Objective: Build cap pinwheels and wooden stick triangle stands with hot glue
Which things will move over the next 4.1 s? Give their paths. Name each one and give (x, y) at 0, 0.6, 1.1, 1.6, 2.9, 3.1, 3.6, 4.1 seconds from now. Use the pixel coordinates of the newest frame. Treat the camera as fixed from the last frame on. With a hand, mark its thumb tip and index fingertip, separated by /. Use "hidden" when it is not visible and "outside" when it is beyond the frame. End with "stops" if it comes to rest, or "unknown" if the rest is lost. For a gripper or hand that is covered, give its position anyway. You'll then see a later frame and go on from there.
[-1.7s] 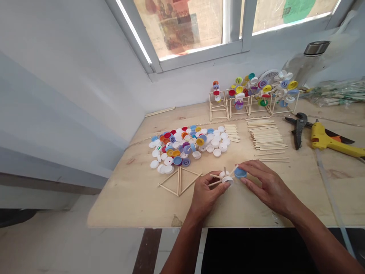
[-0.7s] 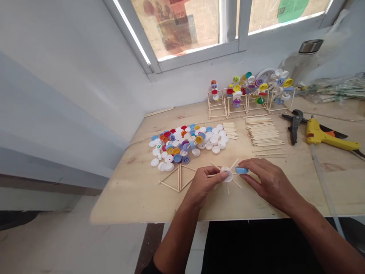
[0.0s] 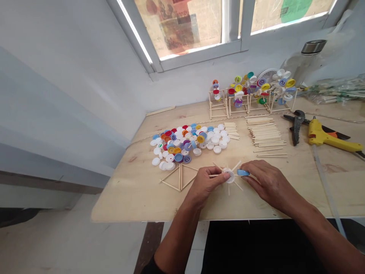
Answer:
stick pinwheel with white hub and blue cap: (229, 176) (229, 175) (231, 177) (232, 180) (219, 170) (217, 169) (215, 170) (212, 176)
left hand: (232, 175)/(229, 179) (231, 174)/(229, 179) (235, 183)/(233, 178) (237, 189)/(233, 171) (221, 174)/(219, 169) (219, 172)/(216, 168) (217, 172)/(215, 171) (212, 179)/(212, 172)
right hand: (245, 176)/(241, 175) (245, 177)/(239, 174) (252, 181)/(245, 164) (247, 178)/(241, 178) (250, 165)/(246, 161) (245, 145)/(241, 148) (225, 147)/(224, 147) (217, 147)/(214, 144)

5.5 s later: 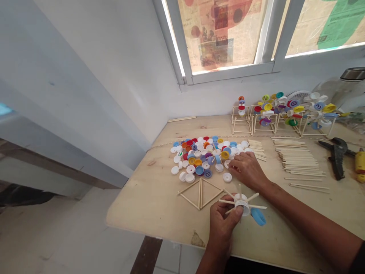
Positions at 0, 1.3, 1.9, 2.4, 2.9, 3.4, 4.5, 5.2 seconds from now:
stick pinwheel with white hub and blue cap: (241, 204) (242, 205) (241, 205) (242, 205) (239, 204) (212, 207) (199, 211) (199, 212)
lavender-blue bottle cap with logo: (208, 174) (208, 174) (208, 174) (208, 174) (208, 174) (208, 174) (221, 173) hidden
left hand: (242, 208)/(240, 199) (242, 208)/(240, 200) (242, 209)/(240, 199) (242, 209)/(239, 199) (238, 209)/(237, 198) (209, 207)/(212, 207) (197, 210)/(200, 204) (195, 211)/(199, 203)
right hand: (230, 166)/(231, 170) (226, 172)/(222, 170) (221, 173)/(222, 169) (234, 171)/(230, 166) (232, 174)/(227, 172) (236, 176)/(230, 175) (228, 182)/(221, 178) (211, 183)/(202, 179)

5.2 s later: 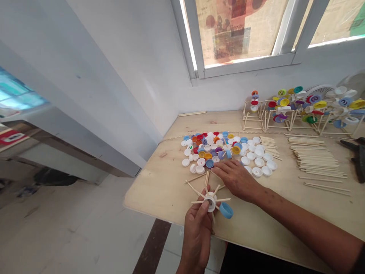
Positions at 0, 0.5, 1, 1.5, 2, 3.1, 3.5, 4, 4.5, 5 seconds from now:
purple bottle cap: hidden hidden (228, 166) (225, 164) (234, 172) hidden hidden (234, 171) stops
left hand: (207, 200)/(209, 194) (207, 201)/(209, 194) (208, 200)/(210, 193) (208, 201)/(211, 198) (207, 200)/(211, 197) (208, 202)/(212, 201) (209, 203)/(212, 197) stops
right hand: (221, 177)/(212, 172) (221, 178)/(214, 175) (232, 175)/(230, 176) (235, 174)/(229, 172) (236, 180)/(235, 181) (230, 171)/(227, 171) (228, 169)/(225, 168) (240, 172)/(237, 171) (244, 182)/(240, 183) (236, 183)/(235, 187)

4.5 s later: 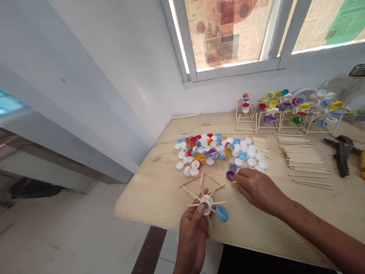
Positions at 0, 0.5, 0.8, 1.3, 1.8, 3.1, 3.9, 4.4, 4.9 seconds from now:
stick pinwheel with white hub and blue cap: (206, 204) (205, 200) (202, 190) (200, 180) (220, 176) (196, 195) (257, 164) (266, 162) (264, 164)
wooden stick double-triangle frame: (202, 185) (202, 185) (196, 181) (190, 177) stops
white bottle cap: (244, 170) (244, 170) (244, 170) (244, 170) (244, 170) (209, 178) stops
white bottle cap: hidden hidden hidden (250, 171) (248, 170) hidden (216, 176) stops
left hand: (202, 203)/(206, 195) (203, 200)/(205, 198) (199, 190)/(203, 188) (196, 180)/(199, 179) (217, 175)/(218, 177) (192, 192)/(198, 187) (258, 166)/(250, 161) (269, 163)/(262, 160) (266, 165)/(261, 162)
right hand: (238, 182)/(234, 183) (230, 184)/(230, 188) (243, 184)/(239, 186) (258, 181)/(258, 189) (254, 177)/(251, 182) (216, 179)/(215, 183) (281, 158)/(274, 156) (287, 157)/(275, 154) (270, 165)/(266, 156)

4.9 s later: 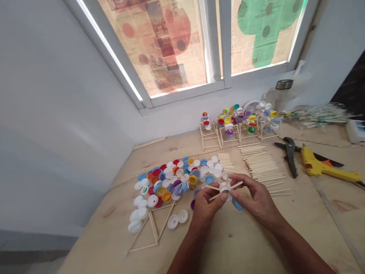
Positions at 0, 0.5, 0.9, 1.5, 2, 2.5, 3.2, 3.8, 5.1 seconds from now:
stick pinwheel with white hub and blue cap: (225, 191) (224, 190) (227, 191) (228, 192) (227, 191) (221, 189) (210, 183) stops
yellow hot glue gun: (315, 164) (315, 164) (315, 164) (312, 163) (322, 160) (299, 139) (256, 164) (250, 173) (248, 174)
left hand: (226, 195)/(224, 187) (225, 192)/(220, 187) (228, 196)/(222, 188) (229, 196)/(222, 189) (228, 195)/(220, 188) (222, 190)/(215, 185) (213, 185)/(208, 183) stops
right hand: (230, 191)/(227, 179) (244, 182)/(239, 171) (325, 175)/(318, 167) (326, 168)/(320, 167) (330, 167)/(329, 160) (286, 145)/(284, 147) (252, 173)/(248, 176) (245, 184)/(250, 188) (244, 184)/(251, 188)

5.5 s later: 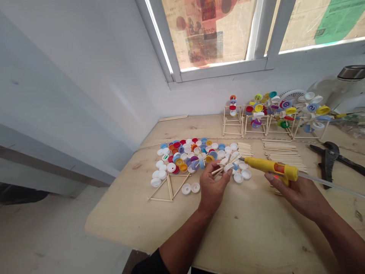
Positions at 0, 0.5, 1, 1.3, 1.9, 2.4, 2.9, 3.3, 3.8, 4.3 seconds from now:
stick pinwheel with white hub and blue cap: (228, 167) (227, 167) (230, 168) (230, 168) (230, 170) (229, 170) (227, 170) (220, 172) (218, 170) (214, 169)
yellow hot glue gun: (275, 168) (286, 165) (330, 181) (355, 177) (343, 174) (350, 182) stops
left hand: (231, 170)/(225, 165) (231, 169)/(223, 170) (233, 172)/(225, 169) (232, 171)/(224, 167) (233, 172)/(224, 166) (231, 172)/(222, 166) (230, 172)/(222, 166) (221, 173)/(216, 167) (218, 172)/(213, 167) (215, 171)/(208, 166)
right hand: (265, 177)/(270, 183) (276, 173)/(274, 178) (314, 190)/(308, 187) (353, 186)/(350, 178) (355, 186)/(346, 173) outside/(358, 176) (291, 236)/(280, 227) (251, 180)/(248, 177) (248, 178)/(246, 172) (249, 182)/(246, 177)

